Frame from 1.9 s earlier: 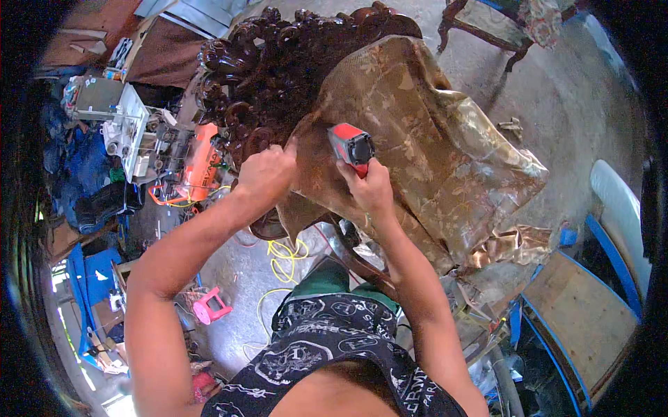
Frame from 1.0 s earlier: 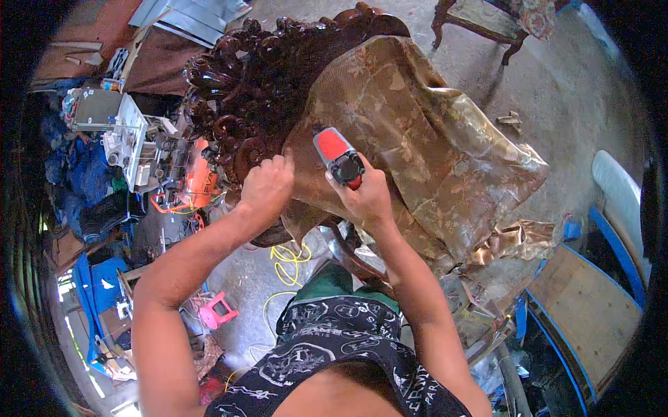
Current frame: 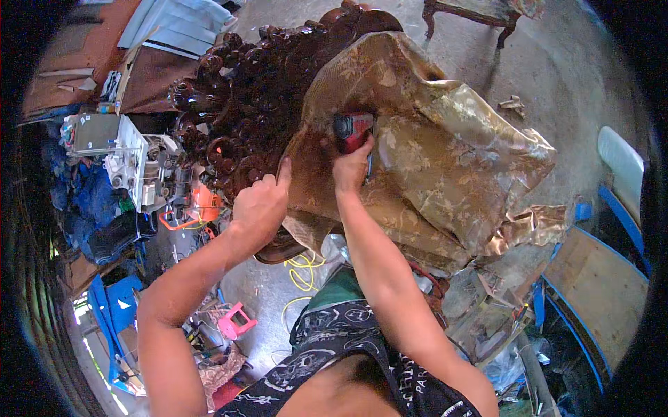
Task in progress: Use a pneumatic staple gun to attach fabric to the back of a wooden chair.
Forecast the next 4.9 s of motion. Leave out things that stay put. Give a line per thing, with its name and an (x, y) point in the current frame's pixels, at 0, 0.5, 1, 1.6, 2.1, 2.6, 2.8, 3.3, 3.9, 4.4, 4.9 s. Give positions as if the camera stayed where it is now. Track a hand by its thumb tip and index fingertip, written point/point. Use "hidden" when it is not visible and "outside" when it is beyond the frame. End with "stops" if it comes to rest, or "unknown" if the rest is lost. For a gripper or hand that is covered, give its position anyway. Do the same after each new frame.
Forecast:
red and gray pneumatic staple gun: (354, 131) (358, 134) (391, 165) (361, 179) (330, 163) (330, 157) stops
left hand: (273, 194)/(284, 159) (268, 191)/(274, 156) (301, 197)/(305, 167) (277, 190)/(284, 156) (275, 194)/(280, 159) stops
right hand: (326, 140)/(372, 135) (344, 150)/(375, 137) (384, 175)/(404, 161) (359, 197)/(362, 177) (326, 179)/(329, 160) stops

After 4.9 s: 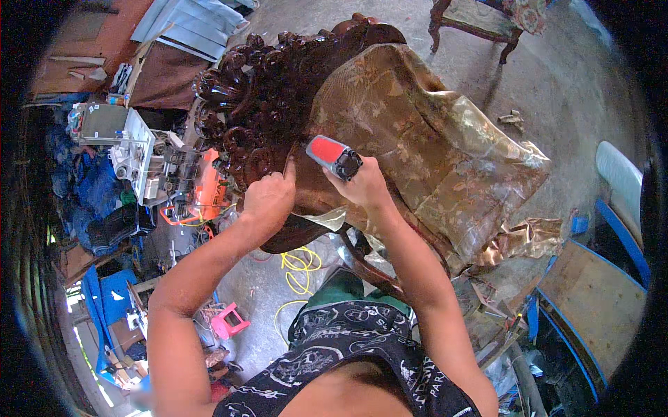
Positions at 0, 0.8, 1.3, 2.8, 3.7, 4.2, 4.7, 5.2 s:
red and gray pneumatic staple gun: (333, 156) (334, 168) (333, 185) (331, 184) (333, 183) (343, 178) (351, 186) (356, 178)
gold floral upholstery fabric: (413, 156) (421, 157) (423, 156) (429, 156) (422, 156) (422, 159) (419, 161) (416, 161)
left hand: (281, 187)/(288, 159) (304, 146)/(303, 137) (322, 130)/(312, 90) (334, 124)/(318, 89) (307, 181)/(301, 181) (318, 173)/(312, 176) (313, 162)/(306, 163) (295, 175)/(294, 148)
right hand: (328, 173)/(332, 156) (328, 186)/(332, 166) (330, 200)/(335, 182) (329, 199)/(333, 180) (331, 198)/(334, 179) (336, 194)/(341, 180) (339, 200)/(344, 186) (346, 194)/(353, 180)

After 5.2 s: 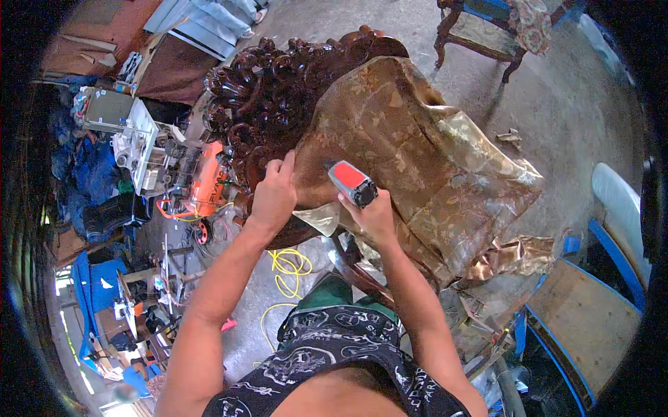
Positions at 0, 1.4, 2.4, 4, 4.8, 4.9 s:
red and gray pneumatic staple gun: (352, 182) (332, 161) (326, 167) (313, 177) (308, 191) (308, 191)
left hand: (293, 175)/(294, 150) (278, 180)/(285, 158) (273, 183)/(279, 165) (271, 196)/(274, 184) (267, 203)/(268, 199) (267, 203)/(268, 199)
right hand: (340, 197)/(349, 185) (323, 173)/(327, 162) (317, 180)/(321, 170) (310, 195)/(313, 180) (301, 207)/(306, 189) (301, 207)/(306, 191)

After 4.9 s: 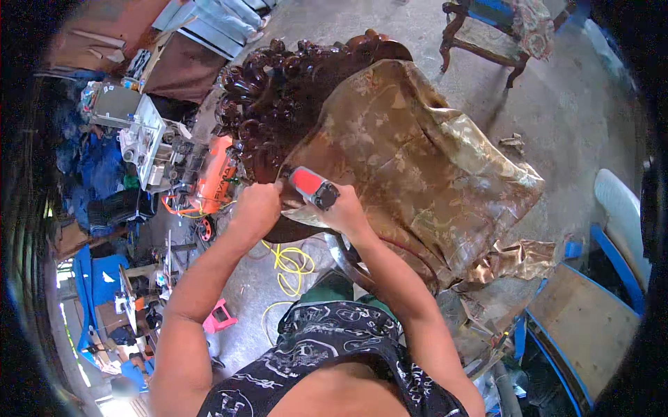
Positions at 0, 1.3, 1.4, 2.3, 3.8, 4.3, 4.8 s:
red and gray pneumatic staple gun: (312, 187) (337, 197) (334, 196) (321, 189) (318, 192) (314, 195) (312, 206)
left hand: (272, 198)/(274, 194) (298, 209)/(295, 198) (292, 209)/(289, 197) (297, 225)/(291, 203) (294, 224)/(293, 209) (288, 229)/(287, 212) (286, 230)/(288, 218)
right hand: (305, 203)/(311, 187) (331, 209)/(336, 197) (328, 210)/(333, 197) (327, 205)/(320, 186) (332, 210)/(318, 183) (330, 212)/(314, 184) (329, 221)/(311, 194)

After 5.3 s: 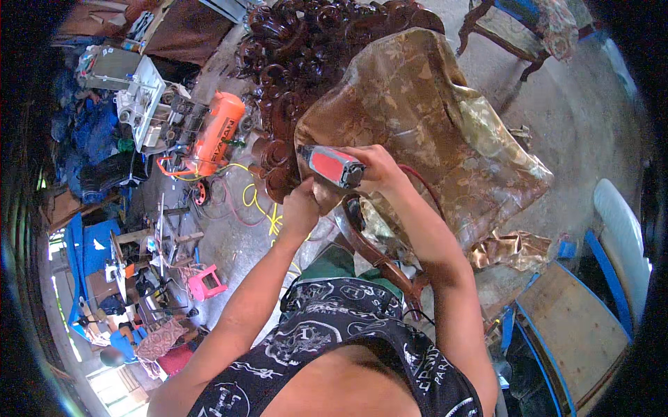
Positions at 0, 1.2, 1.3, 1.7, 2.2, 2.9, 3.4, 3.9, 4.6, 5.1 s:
red and gray pneumatic staple gun: (333, 166) (329, 171) (329, 172) (330, 174) (331, 176) (327, 179) (326, 179) (328, 186) (329, 189) (347, 194)
left hand: (309, 194)/(312, 179) (302, 197)/(303, 185) (301, 198)/(301, 186) (298, 201)/(291, 182) (296, 201)/(289, 204) (291, 201)/(284, 210) (293, 204)/(284, 213) (289, 202)/(280, 213) (294, 207)/(288, 215) (313, 209)/(307, 215)
right hand: (347, 183)/(332, 151) (345, 189)/(330, 158) (344, 189)/(331, 159) (343, 193)/(331, 162) (342, 195)/(331, 166) (338, 197)/(327, 167) (341, 200)/(328, 168) (338, 200)/(329, 175) (336, 206)/(326, 180) (350, 210)/(344, 182)

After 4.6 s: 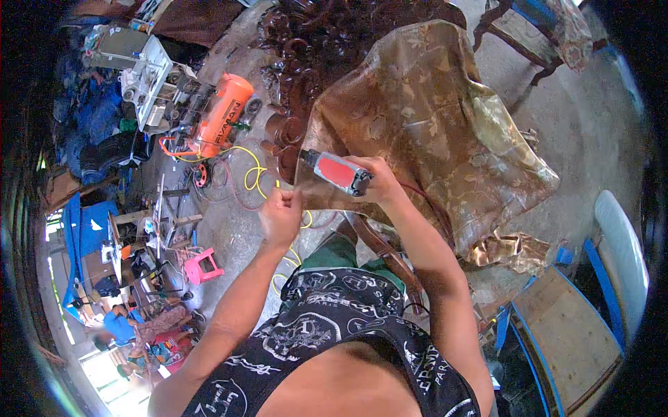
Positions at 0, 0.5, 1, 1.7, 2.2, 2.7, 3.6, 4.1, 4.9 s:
red and gray pneumatic staple gun: (340, 173) (358, 179) (346, 173) (342, 172) (344, 181) (342, 179) (341, 179) (342, 177) (443, 311)
left hand: (303, 189)/(296, 197) (323, 193)/(316, 199) (303, 191)/(296, 199) (304, 193)/(298, 198) (310, 192)/(306, 204) (312, 192)/(307, 204) (318, 186)/(316, 200) (320, 186)/(321, 199) (343, 149)/(346, 118)
right hand: (347, 191)/(338, 164) (360, 196)/(356, 167) (350, 193)/(343, 162) (349, 190)/(342, 165) (366, 183)/(345, 162) (360, 184)/(342, 159) (360, 183)/(343, 160) (363, 182)/(343, 158) (436, 324)/(444, 316)

